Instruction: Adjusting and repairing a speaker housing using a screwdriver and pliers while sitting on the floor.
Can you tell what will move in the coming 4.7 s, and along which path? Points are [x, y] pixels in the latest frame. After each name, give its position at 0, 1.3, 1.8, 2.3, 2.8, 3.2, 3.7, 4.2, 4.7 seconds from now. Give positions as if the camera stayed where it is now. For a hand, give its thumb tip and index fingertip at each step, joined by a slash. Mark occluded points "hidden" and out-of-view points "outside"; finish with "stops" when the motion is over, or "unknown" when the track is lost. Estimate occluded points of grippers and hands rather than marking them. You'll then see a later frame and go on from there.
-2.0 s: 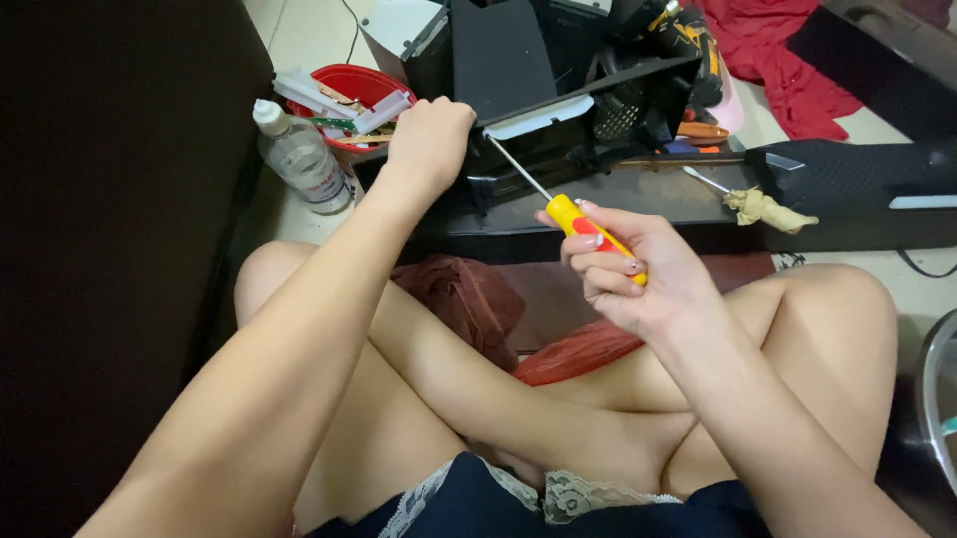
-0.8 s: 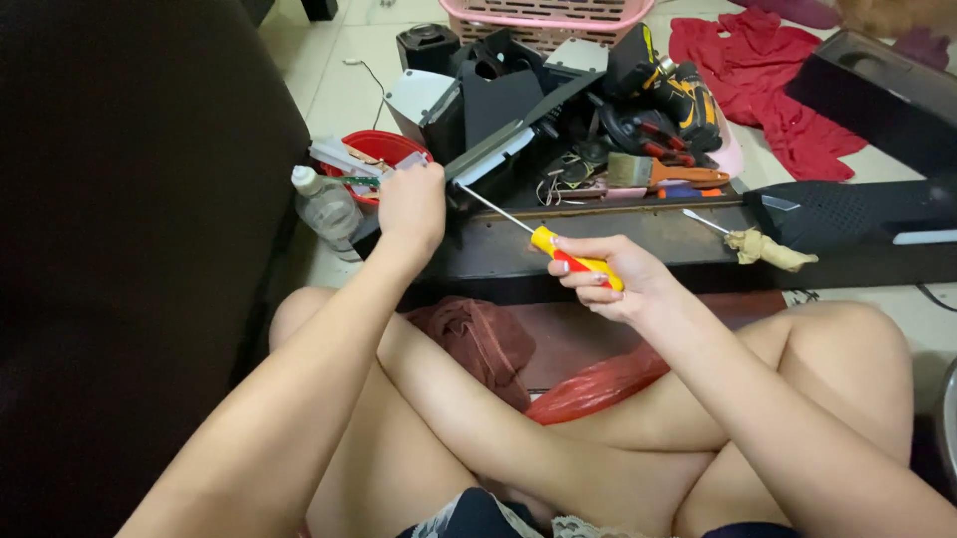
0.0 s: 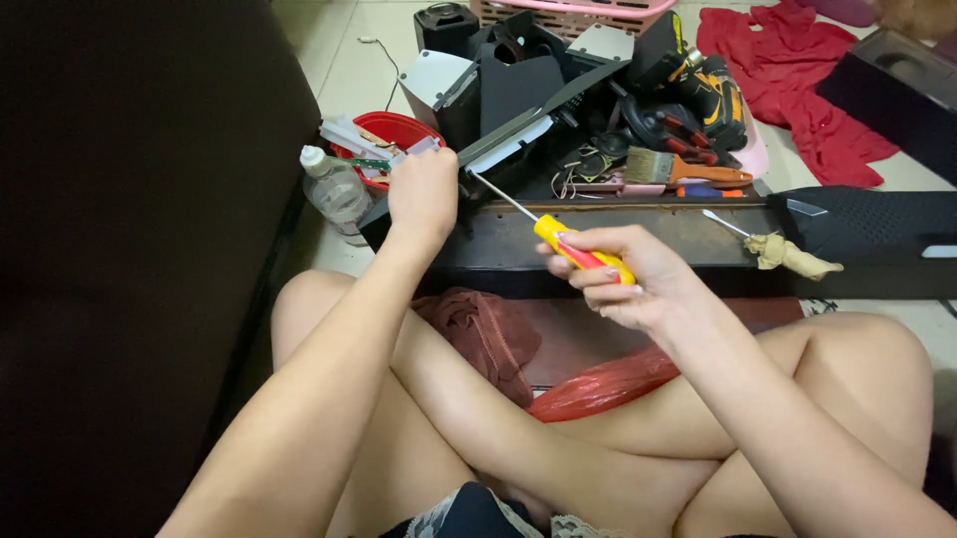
yellow and red screwdriver: [550, 229] [556, 236] [562, 224] [561, 229] [546, 249] [578, 265] [549, 249] stops
right hand: [569, 235]/[556, 245] [587, 282]/[593, 232] [586, 250]/[570, 247] [573, 271]/[582, 250] [573, 276]/[564, 266] [591, 268]/[584, 289] [569, 256]/[547, 274] [572, 252]/[550, 271] [556, 271]/[560, 247]

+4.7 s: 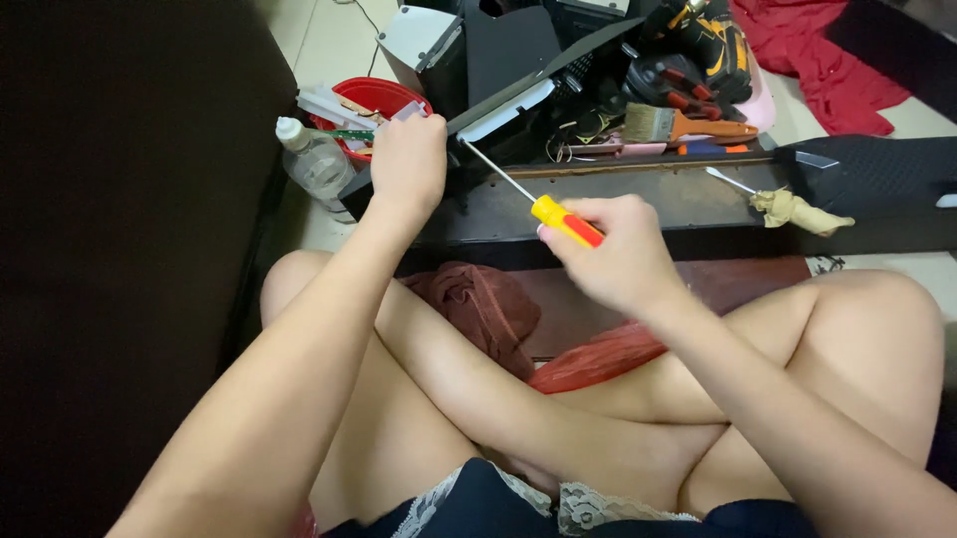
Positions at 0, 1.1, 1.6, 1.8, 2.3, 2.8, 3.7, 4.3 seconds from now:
right hand: [550, 237]/[554, 211] [578, 205]/[574, 212] [579, 210]/[569, 230] [584, 238]/[565, 247] [573, 219]/[549, 221] [574, 218]/[549, 226] [545, 239]/[543, 241] [549, 246]/[556, 239]

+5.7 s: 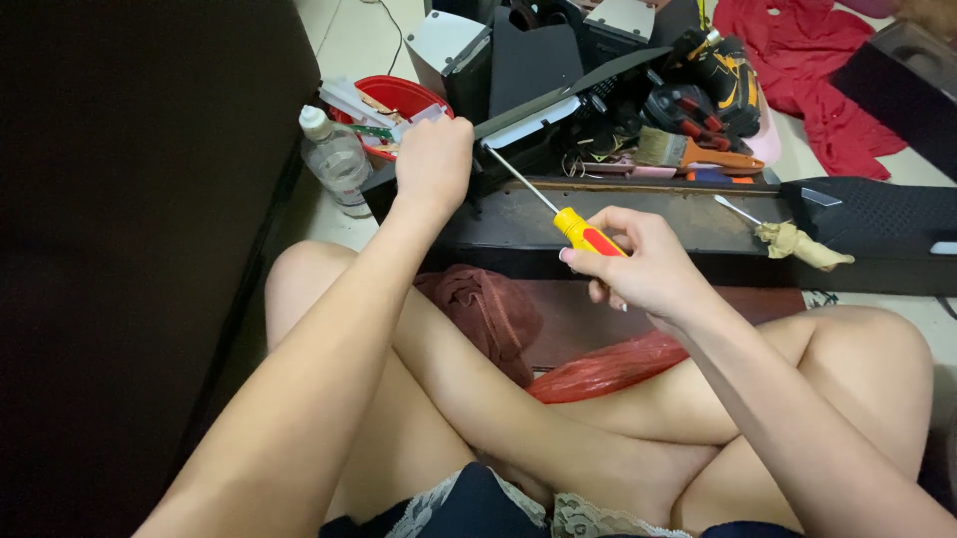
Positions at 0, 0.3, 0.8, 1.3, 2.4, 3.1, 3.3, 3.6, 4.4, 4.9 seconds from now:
right hand: [570, 256]/[574, 246] [581, 234]/[579, 241] [563, 254]/[575, 243] [570, 258]/[572, 240] [568, 228]/[556, 233] [571, 230]/[560, 235] [569, 230]/[560, 234] [564, 251]/[552, 242] [580, 261]/[579, 244] [570, 242]/[573, 241]

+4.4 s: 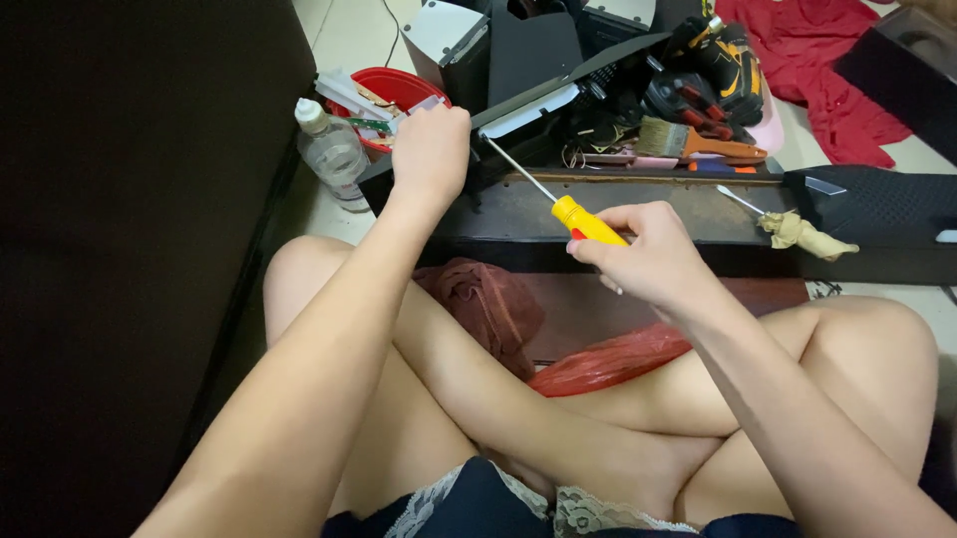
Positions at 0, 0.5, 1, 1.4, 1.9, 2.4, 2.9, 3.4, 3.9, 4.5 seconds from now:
yellow and red screwdriver: [564, 209] [563, 210] [556, 216] [555, 217] [555, 214] [556, 218] [554, 217] [558, 218] [598, 229] [588, 212]
right hand: [580, 254]/[579, 237] [570, 235]/[573, 234] [563, 246]/[568, 235] [560, 242]/[565, 261] [562, 234]/[569, 255] [572, 212]/[566, 243] [561, 234]/[565, 248] [560, 235]/[557, 239] [597, 251]/[606, 242] [514, 121]/[498, 143]

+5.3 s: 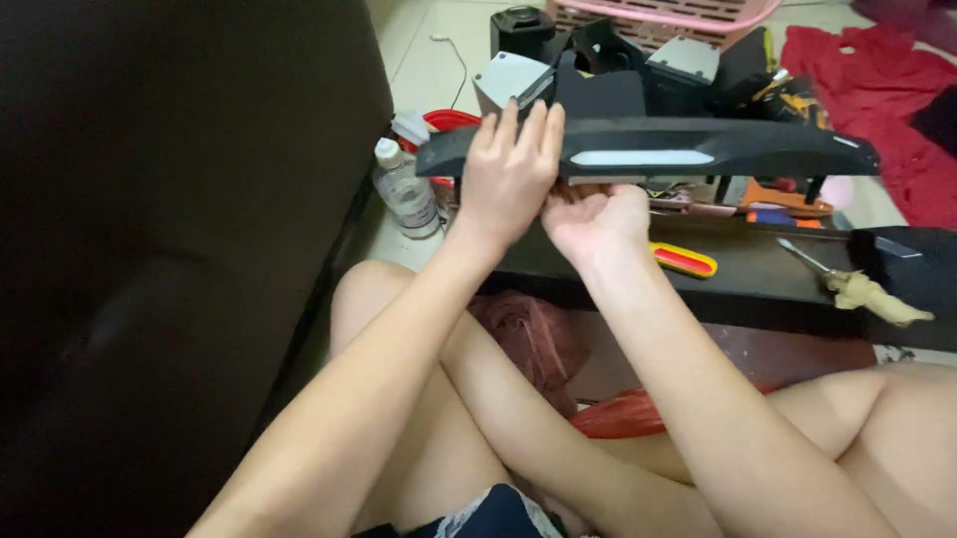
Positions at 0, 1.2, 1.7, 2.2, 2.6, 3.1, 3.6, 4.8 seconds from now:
black speaker housing panel with white strip: [640, 152] [618, 194] [606, 199] [613, 191] [609, 188] [611, 193] [611, 192] [610, 204]
left hand: [545, 135]/[548, 99] [515, 185]/[522, 193] [514, 175]/[521, 186] [520, 174]/[523, 185] [517, 178]/[522, 185] [519, 177]/[524, 183] [516, 177]/[521, 184] [515, 184]/[522, 188]
right hand: [606, 169]/[580, 146] [482, 63]/[498, 70] [650, 194]/[654, 201] [591, 177]/[585, 192] [591, 181]/[588, 190] [633, 165]/[617, 190] [644, 168]/[635, 177] [647, 180]/[631, 192]

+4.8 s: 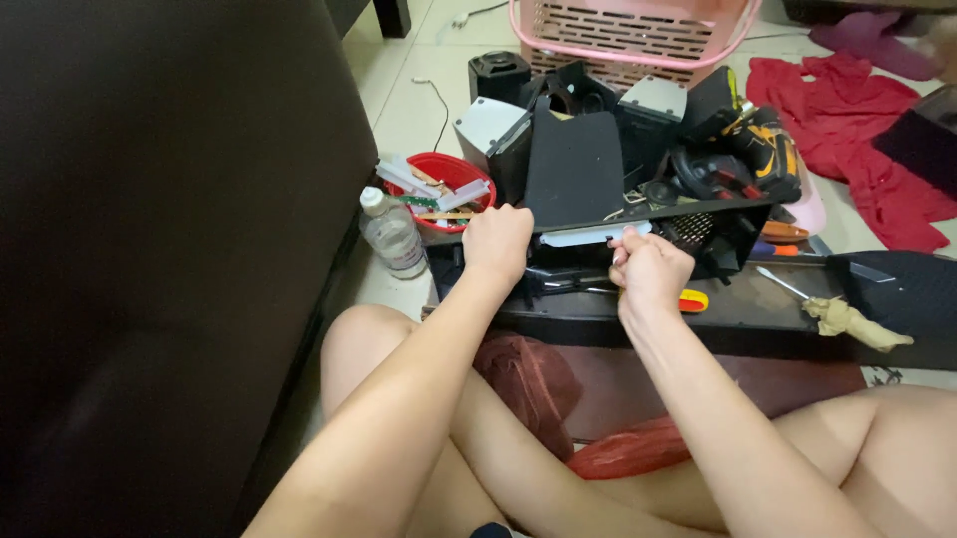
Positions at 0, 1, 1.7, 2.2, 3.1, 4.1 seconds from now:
black speaker housing panel with white strip: [598, 251] [604, 247] [589, 254] [591, 174] [579, 210] [583, 254]
red-handled pliers: [733, 185] [733, 185] [733, 185] [752, 210] [772, 213] [670, 325]
left hand: [505, 236]/[512, 239] [509, 231]/[514, 235] [499, 230]/[503, 238] [506, 223]/[500, 175] [491, 219]/[488, 195] [499, 225]/[501, 236]
right hand: [631, 227]/[618, 239] [582, 235]/[575, 243] [620, 261]/[617, 269] [764, 207]/[752, 214] [825, 209]/[819, 221] [665, 335]/[627, 340]

